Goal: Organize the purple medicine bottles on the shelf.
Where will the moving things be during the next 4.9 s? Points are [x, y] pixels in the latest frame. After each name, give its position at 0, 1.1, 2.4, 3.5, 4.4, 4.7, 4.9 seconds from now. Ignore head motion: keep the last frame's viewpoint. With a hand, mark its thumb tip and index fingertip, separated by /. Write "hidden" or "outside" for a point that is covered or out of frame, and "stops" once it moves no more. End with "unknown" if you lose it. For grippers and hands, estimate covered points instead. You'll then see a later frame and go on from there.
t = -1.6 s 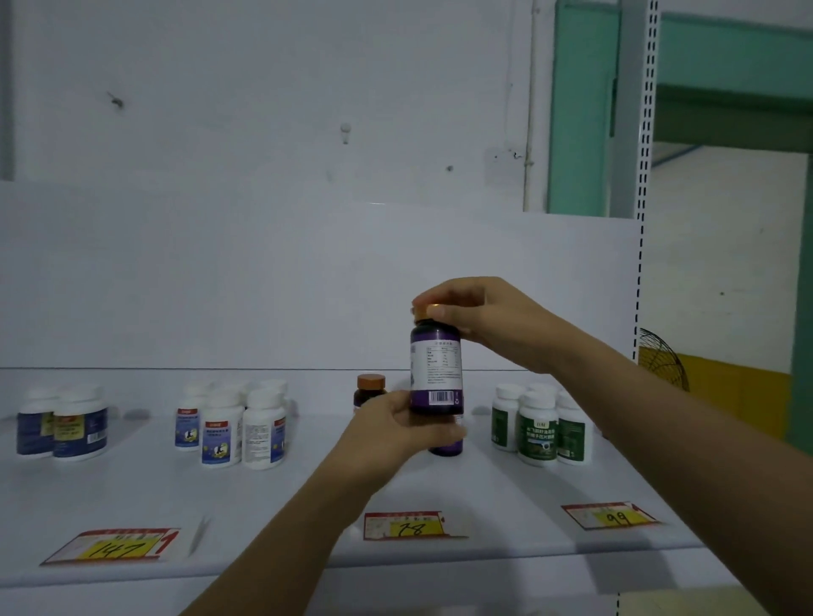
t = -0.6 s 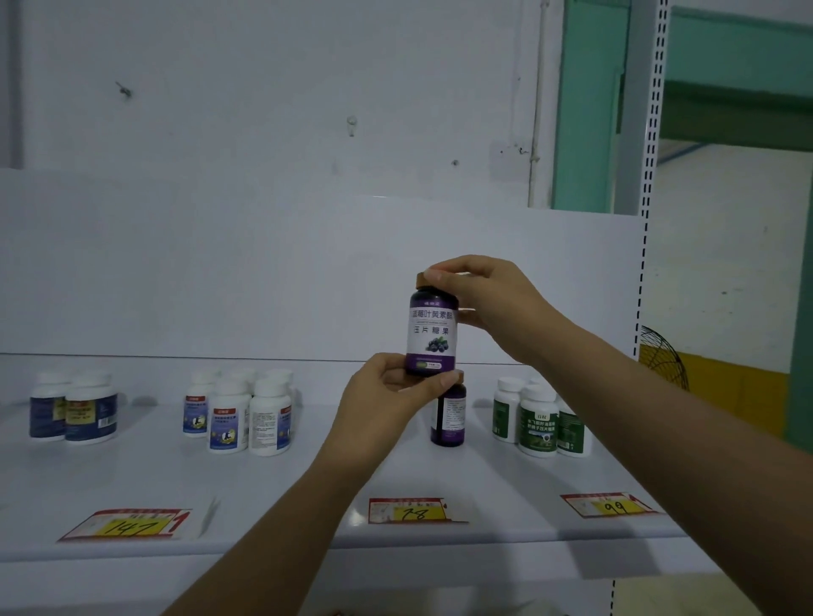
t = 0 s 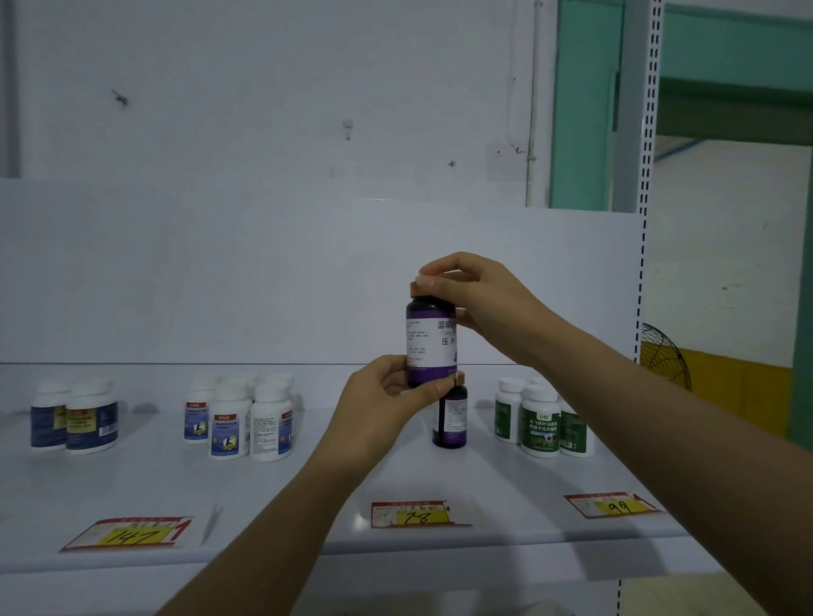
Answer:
purple medicine bottle with orange cap: [431, 334] [420, 343] [414, 290] [412, 366] [404, 407] [414, 420] [414, 420]
left hand: [448, 373]/[425, 346] [443, 384]/[404, 354] [433, 322]/[412, 285] [442, 404]/[396, 374] [366, 460]/[333, 437] stops
right hand: [418, 280]/[418, 277] [404, 282]/[409, 279] [402, 311]/[400, 243] [395, 324]/[410, 320] [397, 373]/[414, 372] [397, 371]/[417, 367] [420, 370]/[440, 368]

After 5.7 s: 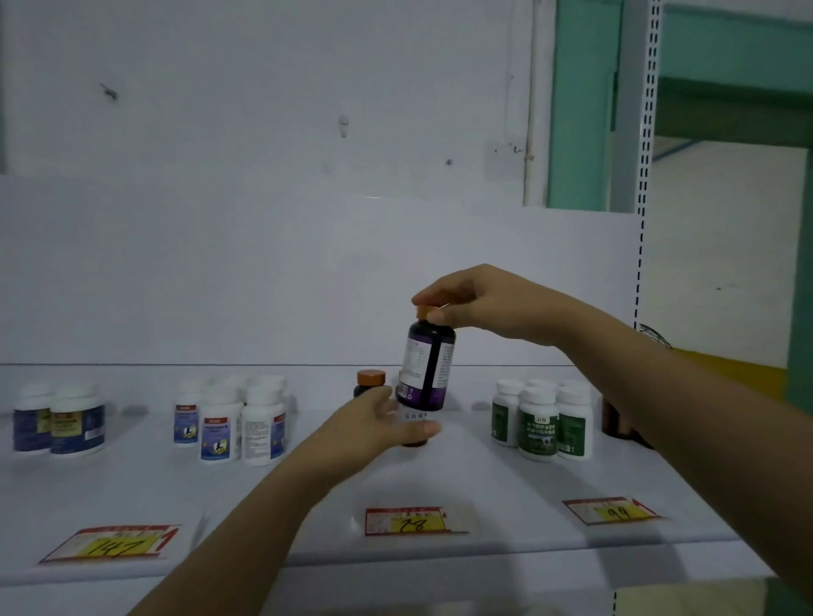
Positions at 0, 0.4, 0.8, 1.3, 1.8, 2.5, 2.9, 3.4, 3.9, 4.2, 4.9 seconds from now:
purple medicine bottle with orange cap: [427, 359] [413, 358] [419, 357] [429, 348] [413, 342] [418, 340] [413, 338] [400, 340] [401, 353] [375, 323] [451, 365]
left hand: [441, 416]/[413, 379] [442, 409]/[412, 373] [437, 402]/[410, 368] [445, 399]/[419, 371] [429, 392]/[409, 364] [432, 381]/[413, 356] [437, 387]/[409, 357] [431, 382]/[393, 359] [418, 398]/[395, 364] [393, 362]/[374, 313] [471, 372]/[453, 390]
right hand: [429, 314]/[411, 302] [403, 306]/[405, 310] [417, 306]/[403, 299] [416, 295]/[411, 276] [397, 291]/[392, 287] [412, 283]/[403, 275] [410, 285]/[402, 285] [395, 295]/[394, 296] [395, 304]/[386, 292] [376, 335]/[368, 278] [426, 324]/[425, 346]

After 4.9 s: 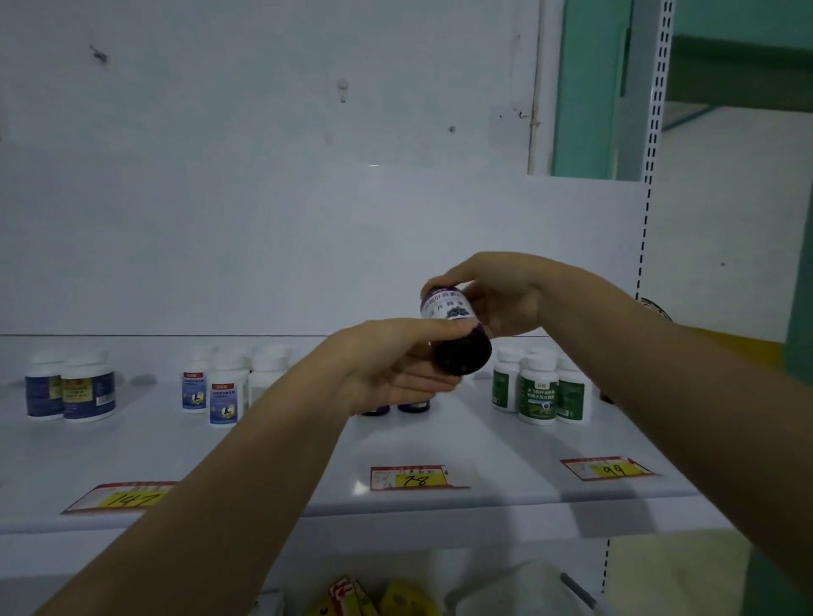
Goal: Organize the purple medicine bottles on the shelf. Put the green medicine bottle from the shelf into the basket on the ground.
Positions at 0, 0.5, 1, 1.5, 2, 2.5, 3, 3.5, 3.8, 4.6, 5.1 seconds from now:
purple medicine bottle with orange cap: [453, 329] [451, 299] [450, 351] [444, 376] [452, 369] stops
white medicine bottle with green label: [537, 389] [537, 389] [537, 389] [537, 389] [537, 389] [537, 389] [538, 389] [551, 346] [564, 334] [581, 314] [579, 320]
left hand: [474, 333]/[456, 353] [426, 353]/[394, 324] [374, 428]/[347, 404] [373, 433]/[347, 409] [398, 411]/[374, 408] [544, 400]/[519, 405] [528, 436]/[497, 416] [587, 382]/[549, 354] [586, 359]/[546, 349] [623, 345]/[572, 325] [613, 349]/[572, 333]
right hand: [429, 289]/[428, 312] [445, 267]/[448, 264] [439, 325]/[446, 309] [430, 358]/[443, 329] [476, 336]/[482, 311] [552, 344]/[544, 329] [529, 358]/[523, 348] [555, 314]/[536, 303] [553, 290]/[545, 286] [583, 272]/[560, 271] [579, 280]/[554, 271]

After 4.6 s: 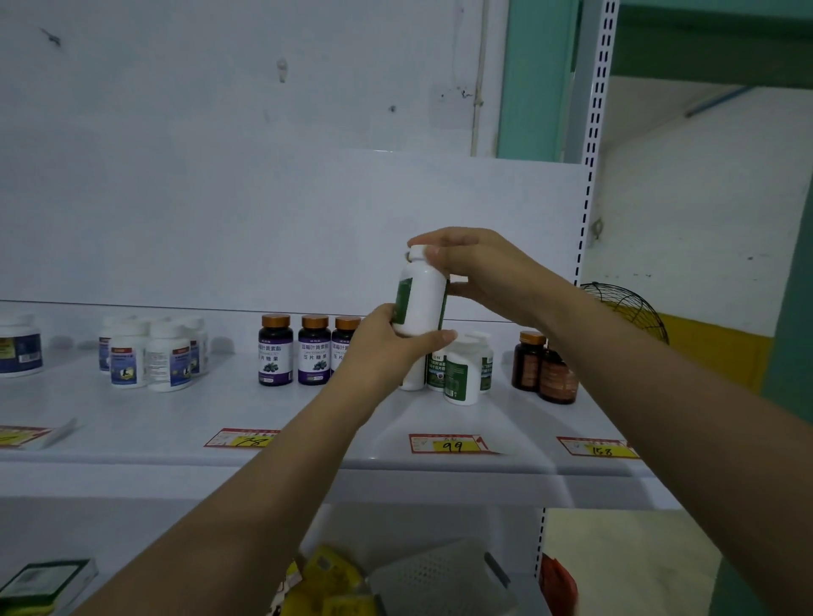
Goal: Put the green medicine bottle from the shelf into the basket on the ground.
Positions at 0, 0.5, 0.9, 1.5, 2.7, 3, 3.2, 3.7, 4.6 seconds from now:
white medicine bottle with green label: [420, 292] [418, 298] [405, 310] [413, 318] hidden hidden outside outside outside
left hand: [453, 323]/[421, 304] [444, 327]/[415, 311] [434, 342]/[401, 315] [440, 358]/[421, 332] unknown
right hand: [420, 250]/[406, 250] [412, 258]/[407, 250] [398, 274]/[400, 270] [402, 274]/[391, 282] unknown

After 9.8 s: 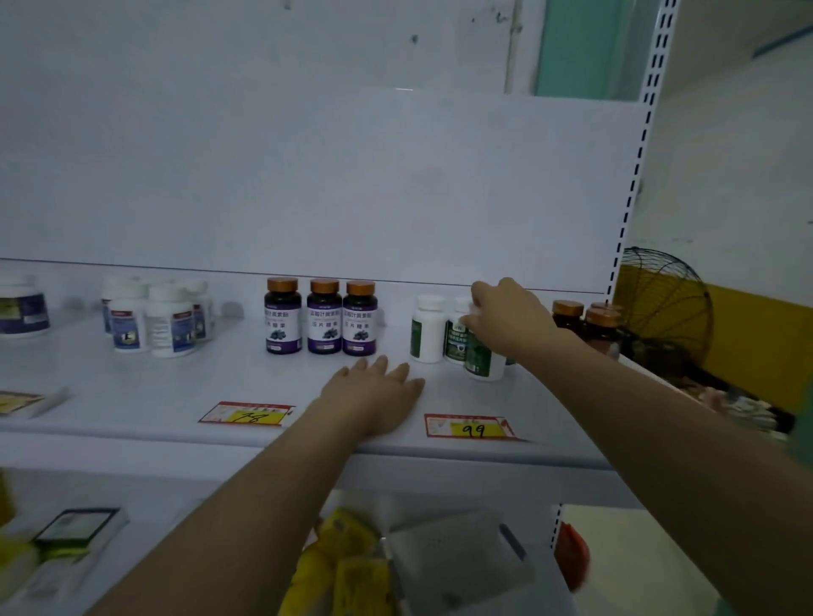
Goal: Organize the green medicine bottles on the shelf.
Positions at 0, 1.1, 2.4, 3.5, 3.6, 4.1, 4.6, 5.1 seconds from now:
white medicine bottle with green label: [485, 345] [444, 285] [452, 277] [446, 281] [442, 273] [479, 228] [491, 260] [509, 303]
left hand: [414, 384]/[407, 360] [468, 324]/[444, 307] [479, 316]/[456, 299] [465, 320]/[438, 297] [461, 318]/[432, 283] [488, 281]/[463, 240] [504, 298]/[482, 299] [443, 374]/[421, 352]
right hand: [462, 309]/[479, 300] [426, 242]/[427, 234] [457, 236]/[443, 228] [437, 252]/[438, 235] [433, 254]/[439, 227] [459, 223]/[474, 168] [477, 226]/[480, 232] [496, 264]/[502, 252]

